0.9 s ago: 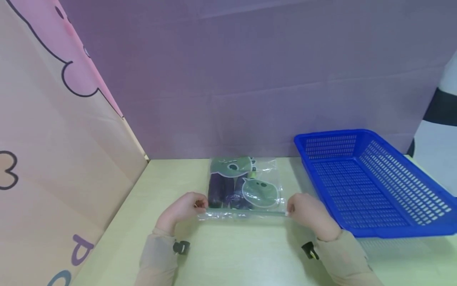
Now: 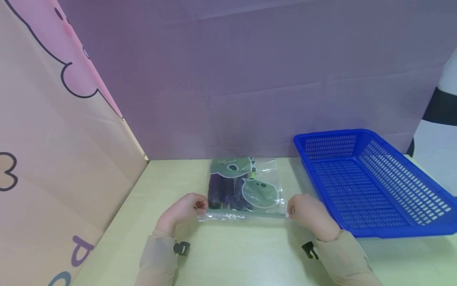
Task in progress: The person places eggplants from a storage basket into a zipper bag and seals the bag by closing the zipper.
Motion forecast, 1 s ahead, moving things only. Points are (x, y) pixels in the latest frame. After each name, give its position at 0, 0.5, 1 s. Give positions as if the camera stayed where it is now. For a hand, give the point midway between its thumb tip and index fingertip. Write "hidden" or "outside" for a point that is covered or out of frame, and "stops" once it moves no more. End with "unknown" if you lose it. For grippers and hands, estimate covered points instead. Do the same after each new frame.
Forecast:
left hand: (207, 211) (205, 220) (211, 228)
right hand: (291, 216) (294, 224) (291, 231)

